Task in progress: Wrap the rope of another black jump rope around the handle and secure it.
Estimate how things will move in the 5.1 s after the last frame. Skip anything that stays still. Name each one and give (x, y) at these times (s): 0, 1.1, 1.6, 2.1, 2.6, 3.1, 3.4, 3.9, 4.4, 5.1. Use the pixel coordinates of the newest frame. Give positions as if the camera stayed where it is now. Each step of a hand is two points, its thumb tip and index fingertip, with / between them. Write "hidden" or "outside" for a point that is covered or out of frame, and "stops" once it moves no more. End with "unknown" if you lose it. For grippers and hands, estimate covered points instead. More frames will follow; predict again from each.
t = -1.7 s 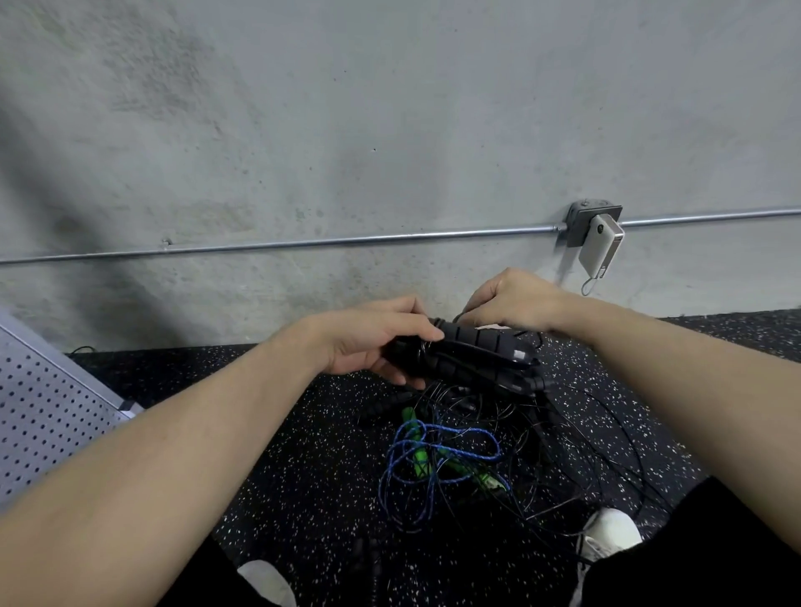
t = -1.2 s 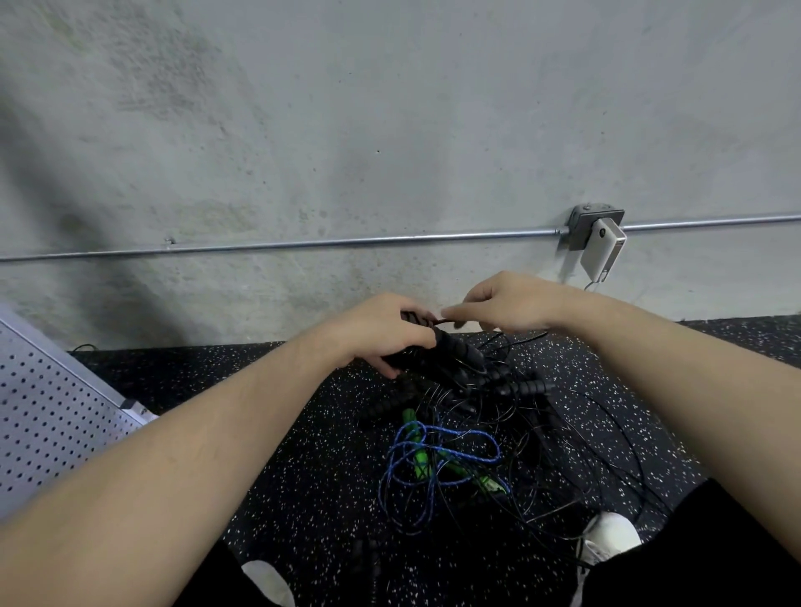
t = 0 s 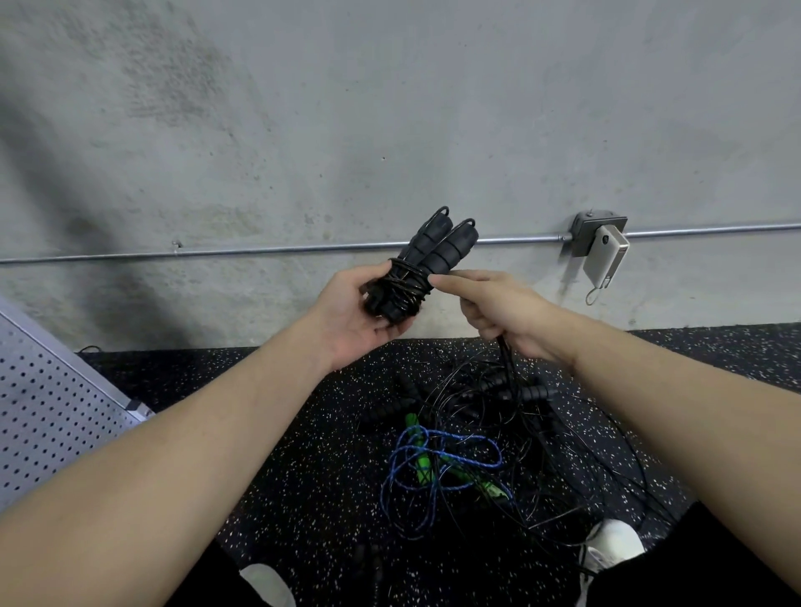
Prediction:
black jump rope with foam handles: (419, 265) (397, 250) (448, 323) (462, 360) (426, 328) (418, 274) (400, 261) (447, 341) (445, 352) (427, 301)
left hand: (393, 267)/(410, 279) (380, 234)/(407, 263) (436, 297)/(441, 320) (458, 362)/(458, 335) (428, 310)/(410, 306) (396, 245)/(419, 276) (382, 244)/(399, 270) (441, 314)/(449, 315) (452, 341)/(441, 335) (425, 287)/(430, 282)
right hand: (429, 275)/(427, 285) (461, 285)/(482, 318) (480, 313)/(486, 325) (445, 319)/(452, 324) (446, 282)/(444, 291) (435, 291)/(444, 319) (462, 303)/(447, 323) (476, 317)/(471, 323) (449, 312)/(442, 314) (466, 279)/(471, 304)

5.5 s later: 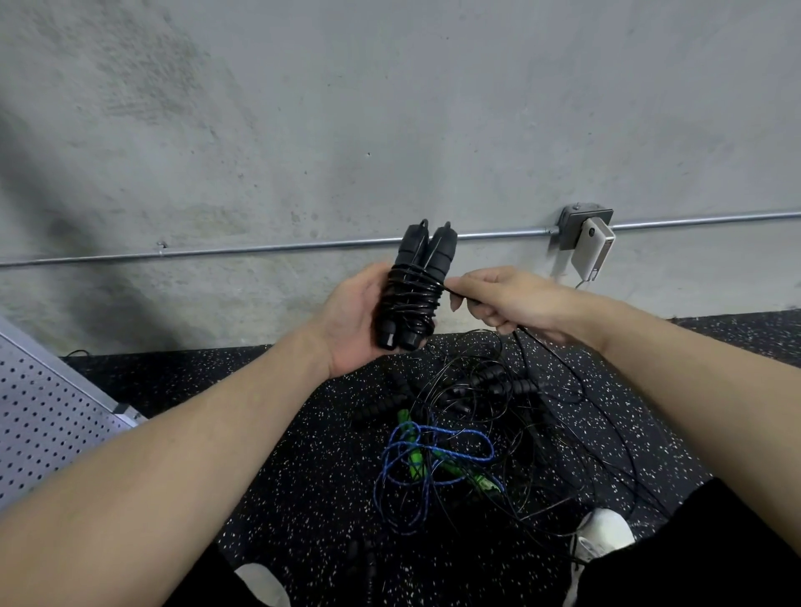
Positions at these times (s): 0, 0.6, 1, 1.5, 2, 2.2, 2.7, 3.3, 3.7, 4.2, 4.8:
black jump rope with foam handles: (416, 287) (384, 280) (382, 270) (435, 345) (452, 343) (432, 339) (415, 336) (408, 310) (406, 303) (390, 286) (426, 331)
left hand: (396, 260)/(434, 285) (380, 252)/(402, 278) (370, 242)/(405, 273) (451, 314)/(446, 327) (459, 353)/(448, 343) (449, 345)/(426, 346) (434, 299)/(433, 292) (425, 292)/(410, 268) (406, 266)/(424, 299) (386, 255)/(423, 274) (443, 303)/(442, 296)
right hand: (443, 279)/(453, 309) (455, 283)/(445, 306) (461, 296)/(458, 323) (468, 310)/(469, 317) (434, 317)/(439, 318) (440, 324)/(426, 324) (436, 298)/(435, 319) (450, 295)/(442, 316) (449, 293)/(481, 330) (458, 281)/(466, 311) (475, 303)/(477, 302)

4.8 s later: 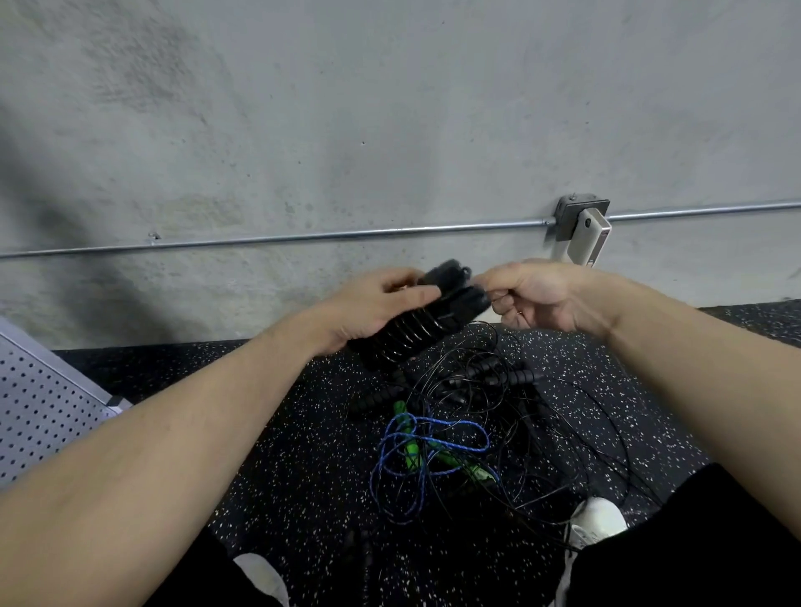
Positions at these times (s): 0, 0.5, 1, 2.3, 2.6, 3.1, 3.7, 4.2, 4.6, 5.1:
black jump rope with foam handles: (421, 320) (447, 339) (429, 321) (439, 320) (430, 316) (421, 307) (424, 279) (411, 269) (400, 294) (398, 306)
left hand: (438, 292)/(437, 286) (464, 361)/(455, 288) (442, 333)/(429, 298) (446, 290)/(448, 250) (447, 270)/(448, 246) (443, 273)/(445, 245) (436, 274)/(444, 249) (431, 263)/(437, 245) (417, 252)/(423, 238) (416, 253)/(427, 232)
right hand: (470, 292)/(472, 292) (449, 315)/(453, 305) (430, 288)/(442, 279) (452, 267)/(474, 242) (454, 254)/(469, 229) (451, 263)/(462, 238) (453, 262)/(457, 240) (445, 256)/(459, 233) (429, 253)/(455, 238) (423, 254)/(428, 250)

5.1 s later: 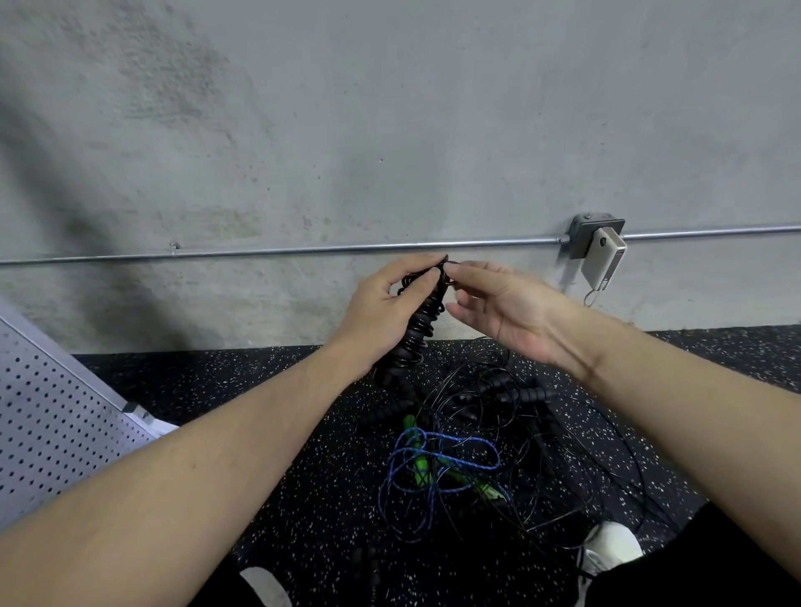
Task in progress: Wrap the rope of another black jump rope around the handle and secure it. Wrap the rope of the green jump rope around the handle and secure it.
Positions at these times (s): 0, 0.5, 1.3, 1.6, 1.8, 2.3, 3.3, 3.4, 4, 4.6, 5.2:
black jump rope with foam handles: (417, 323) (439, 321) (438, 299) (440, 309) (437, 300) (396, 355) (335, 559) (329, 571) (318, 598) hidden hidden
left hand: (436, 271)/(447, 251) (469, 299)/(433, 244) (443, 316)/(441, 239) (439, 333)/(445, 260) (451, 328)/(436, 259) (404, 324)/(427, 321) (354, 547)/(346, 524) (344, 556)/(329, 530) (308, 558)/(294, 546) (389, 457)/(391, 452) (418, 427)/(408, 437)
right hand: (443, 272)/(447, 268) (460, 256)/(464, 264) (458, 280)/(483, 288) (458, 288)/(479, 294) (455, 265)/(471, 279) (458, 296)/(444, 300) (389, 506)/(391, 516) (392, 513)/(393, 522) (397, 507)/(395, 514) (423, 453)/(418, 452) (425, 461)/(428, 446)

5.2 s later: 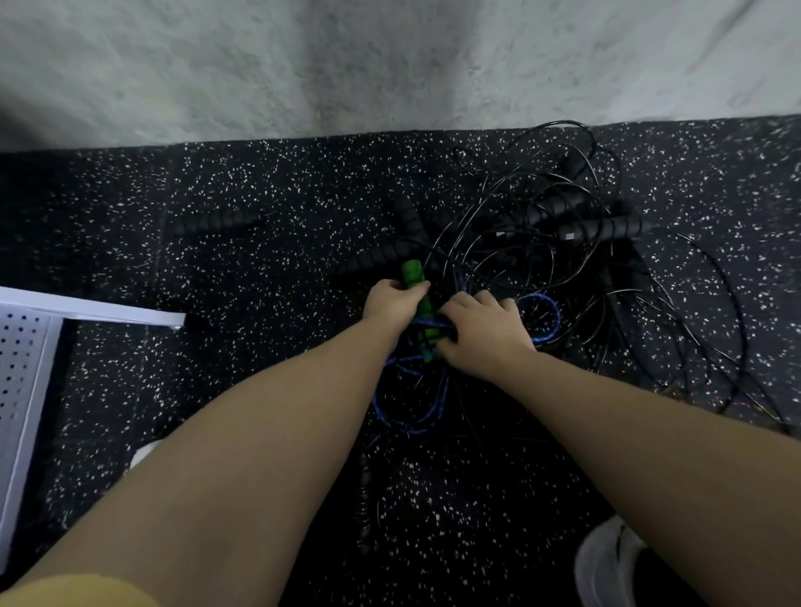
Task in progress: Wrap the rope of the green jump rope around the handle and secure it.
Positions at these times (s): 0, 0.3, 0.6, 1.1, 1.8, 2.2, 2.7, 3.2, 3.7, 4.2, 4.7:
green-handled jump rope with blue cord: (425, 318) (422, 321) (416, 292) (398, 143) outside outside outside (591, 144) outside outside outside
left hand: (426, 279)/(409, 289) (433, 280)/(407, 283) (436, 256)/(418, 256) (429, 5)/(357, 43) unknown
right hand: (435, 335)/(440, 308) (443, 338)/(443, 323) (447, 304)/(440, 284) (404, 280)/(434, 232) unknown

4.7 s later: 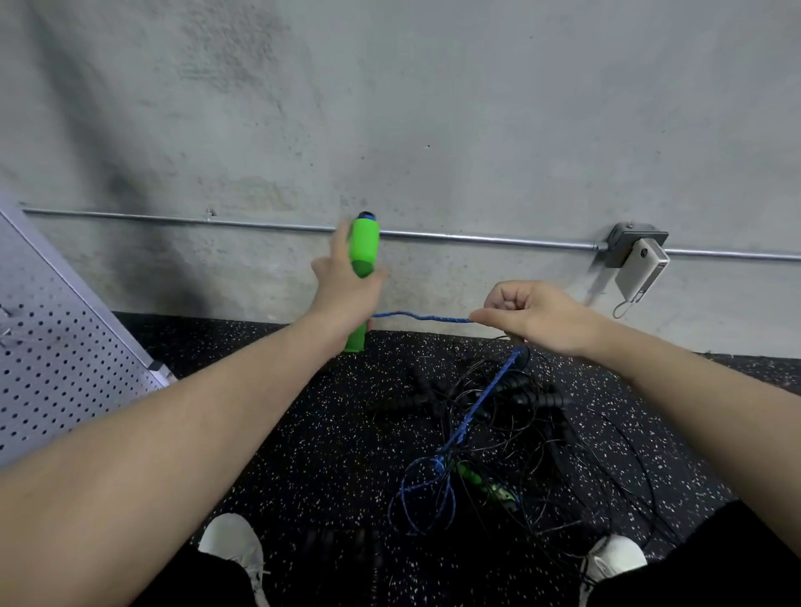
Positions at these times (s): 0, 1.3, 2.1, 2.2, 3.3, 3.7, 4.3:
green-handled jump rope with blue cord: (362, 282) (318, 295) (406, 279) (381, 273) (428, 299) (360, 294) (425, 298)
left hand: (380, 267)/(351, 219) (341, 281)/(334, 279) (437, 261)/(426, 275) (407, 248)/(399, 260) (458, 292)/(443, 300) (380, 284)/(374, 285) (460, 289)/(449, 301)
right hand: (468, 315)/(495, 323) (469, 332)/(472, 354) (474, 305)/(508, 348) (478, 334)/(505, 371) (474, 311)/(502, 338) (495, 335)/(493, 356) (466, 301)/(471, 314)

